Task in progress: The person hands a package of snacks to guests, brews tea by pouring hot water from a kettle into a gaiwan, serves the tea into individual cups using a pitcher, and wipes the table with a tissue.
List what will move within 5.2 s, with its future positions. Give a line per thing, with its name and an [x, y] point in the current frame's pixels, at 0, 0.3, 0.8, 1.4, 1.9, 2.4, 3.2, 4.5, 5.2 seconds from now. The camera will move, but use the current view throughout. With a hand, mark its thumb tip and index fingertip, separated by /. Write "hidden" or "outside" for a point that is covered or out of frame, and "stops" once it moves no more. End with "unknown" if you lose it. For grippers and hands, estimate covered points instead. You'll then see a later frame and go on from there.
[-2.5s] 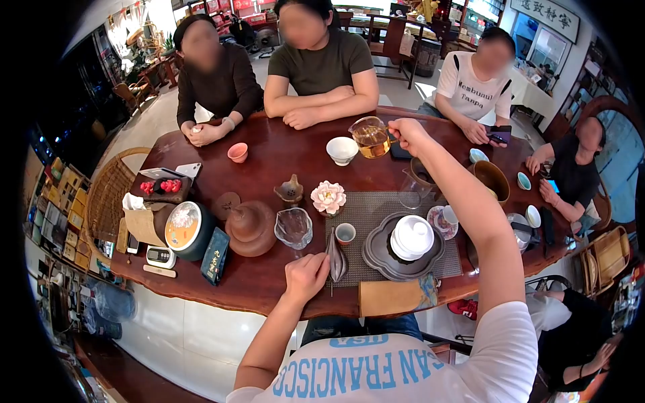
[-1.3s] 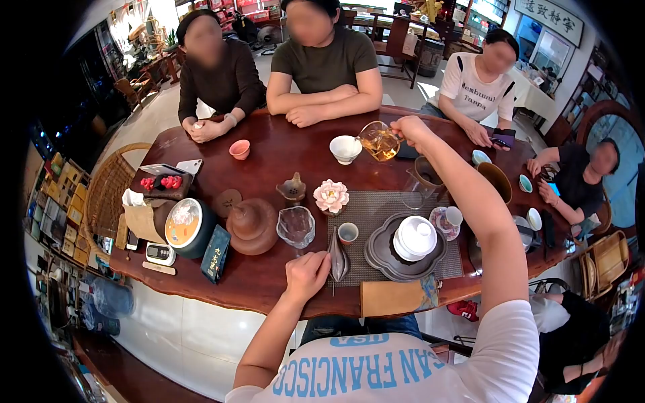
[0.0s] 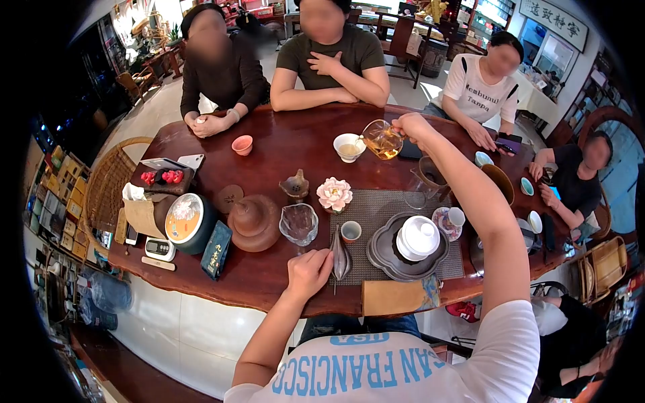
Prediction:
glass tea pitcher with handle: [382, 140] [381, 141] [362, 124] [279, 124] [262, 132] [262, 135] [256, 127] [562, 193] [555, 231]
left hand: [331, 254]/[329, 254] [331, 254]/[329, 254] [334, 256]/[332, 256] [335, 257]/[332, 256] [335, 259]/[332, 258] [337, 260]/[333, 259] [336, 260]/[332, 262] [478, 312]/[477, 308] [476, 305]/[473, 302]
right hand: [391, 120]/[396, 130] [391, 121]/[396, 132] [384, 110]/[386, 117] [294, 107]/[296, 113] [272, 114]/[275, 121] [262, 117]/[268, 124] [269, 110]/[270, 115] [578, 194]/[576, 204] [566, 229]/[565, 237]

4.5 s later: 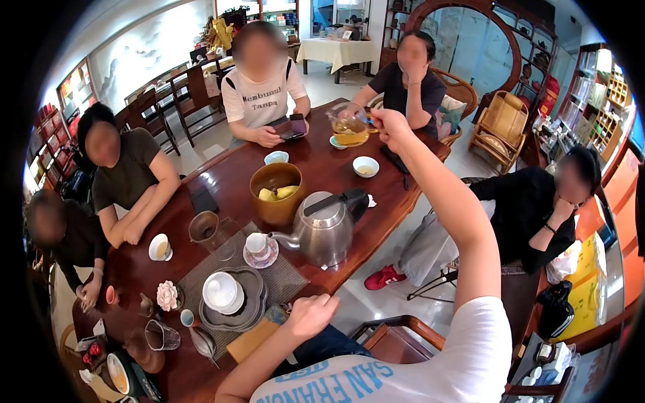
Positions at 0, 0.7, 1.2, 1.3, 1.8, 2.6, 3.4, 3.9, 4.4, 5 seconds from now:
glass tea pitcher with handle: [349, 125] [389, 159] [390, 165] [391, 164] [392, 161] [371, 137] [366, 140] [366, 139] [361, 128] [265, 166]
left hand: [338, 307]/[333, 305] [343, 296]/[335, 297] [343, 295]/[337, 296] [343, 295]/[337, 296] [341, 294]/[335, 297] [340, 289]/[332, 289] [338, 289]/[331, 289] [338, 287]/[331, 287] [338, 286]/[332, 285] [188, 271]/[187, 264]
right hand: [370, 108]/[374, 119] [402, 144]/[405, 151] [398, 148]/[400, 155] [398, 147]/[400, 154] [398, 145]/[402, 152] [383, 123]/[385, 128] [368, 127]/[371, 131] [367, 123]/[371, 129] [373, 119]/[375, 122] [281, 152]/[285, 162]

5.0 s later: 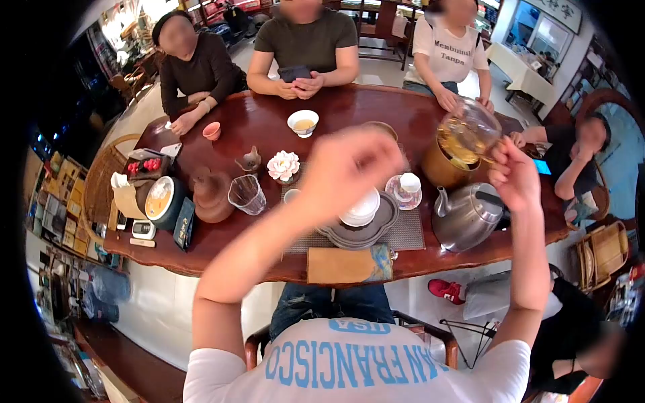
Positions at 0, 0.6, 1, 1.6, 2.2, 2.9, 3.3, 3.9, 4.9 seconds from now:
glass tea pitcher with handle: [469, 132] [344, 147] [333, 145] [319, 161] [323, 173] [322, 165] stops
left hand: [395, 165]/[395, 158] [335, 166]/[353, 114] [334, 154]/[338, 121] [333, 169]/[336, 143] [328, 165]/[334, 139] [269, 259]/[269, 243] [316, 290]/[329, 276] [317, 291]/[332, 271] [341, 293]/[358, 275]
right hand: [507, 138]/[507, 148] [374, 137]/[376, 151] [387, 164]/[391, 148] [422, 285]/[422, 282] [367, 281]/[367, 274] [351, 292]/[340, 271] [350, 293]/[339, 270] [355, 292]/[350, 265] [512, 214]/[511, 207]

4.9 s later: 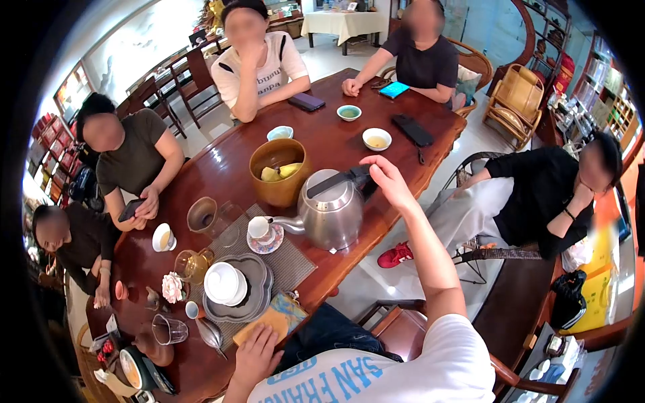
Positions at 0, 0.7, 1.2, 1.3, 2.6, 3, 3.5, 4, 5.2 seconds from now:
stainless steel kettle: [331, 210] [406, 155] [407, 199] [381, 206] [333, 214] stops
white tissue: hidden [333, 229] [343, 270] [325, 288] [402, 200] [334, 113] [325, 140] hidden [211, 204]
left hand: [281, 354]/[276, 334] [331, 258]/[328, 240] [323, 277]/[327, 267] [303, 300]/[309, 284] [315, 310]/[317, 291] [313, 296]/[319, 281] [316, 296]/[321, 280] [312, 299]/[318, 278] [175, 337]/[166, 330]
right hand: [369, 171]/[364, 164] [480, 132]/[462, 130] [468, 174]/[453, 166] [433, 178]/[424, 172] [411, 210]/[407, 199] [341, 114]/[336, 114] [321, 134]/[323, 137] [316, 170]/[310, 167] [207, 203]/[207, 202]

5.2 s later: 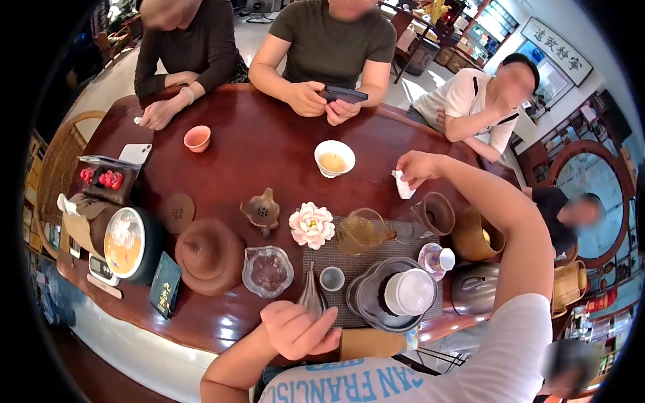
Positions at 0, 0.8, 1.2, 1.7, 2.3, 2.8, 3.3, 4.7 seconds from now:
white tissue: [403, 184] [353, 183] [383, 208] [401, 181] [363, 202] [413, 206] [456, 238] [438, 331]
left hand: [334, 323]/[334, 310] [332, 321]/[336, 312] [334, 312]/[335, 304] [335, 310]/[337, 303] [332, 308]/[334, 300] [331, 308]/[334, 299] [337, 318]/[337, 314] [175, 216]/[171, 195]
right hand: [401, 180]/[398, 176] [344, 174]/[348, 170] [379, 208]/[376, 201] [397, 177]/[395, 171] [363, 202]/[356, 194] [412, 204]/[408, 199] [467, 239]/[463, 208] [443, 320]/[440, 313]

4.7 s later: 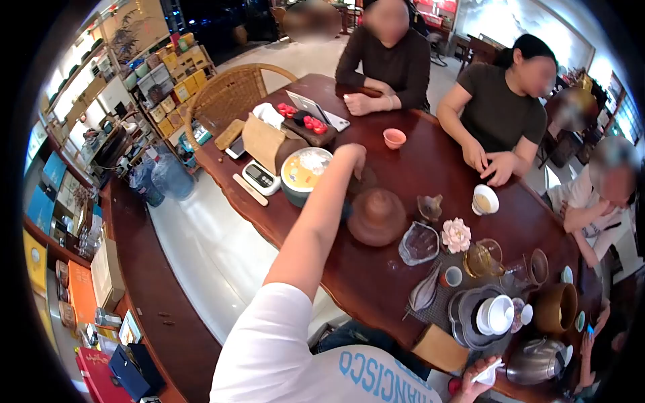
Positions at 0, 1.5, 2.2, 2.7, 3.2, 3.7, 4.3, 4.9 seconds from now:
round brown coaster: [364, 180] [303, 166] stops
dark teal packet with gold lettering: [325, 216] [325, 216] [320, 222] [270, 226] [279, 218] stops
left hand: [355, 179]/[356, 165] [292, 158]/[283, 153] [306, 244]/[299, 220] [265, 240]/[253, 224] [263, 199]/[246, 196] [261, 187]/[254, 179] [385, 242]/[350, 201] [310, 175]/[293, 160]

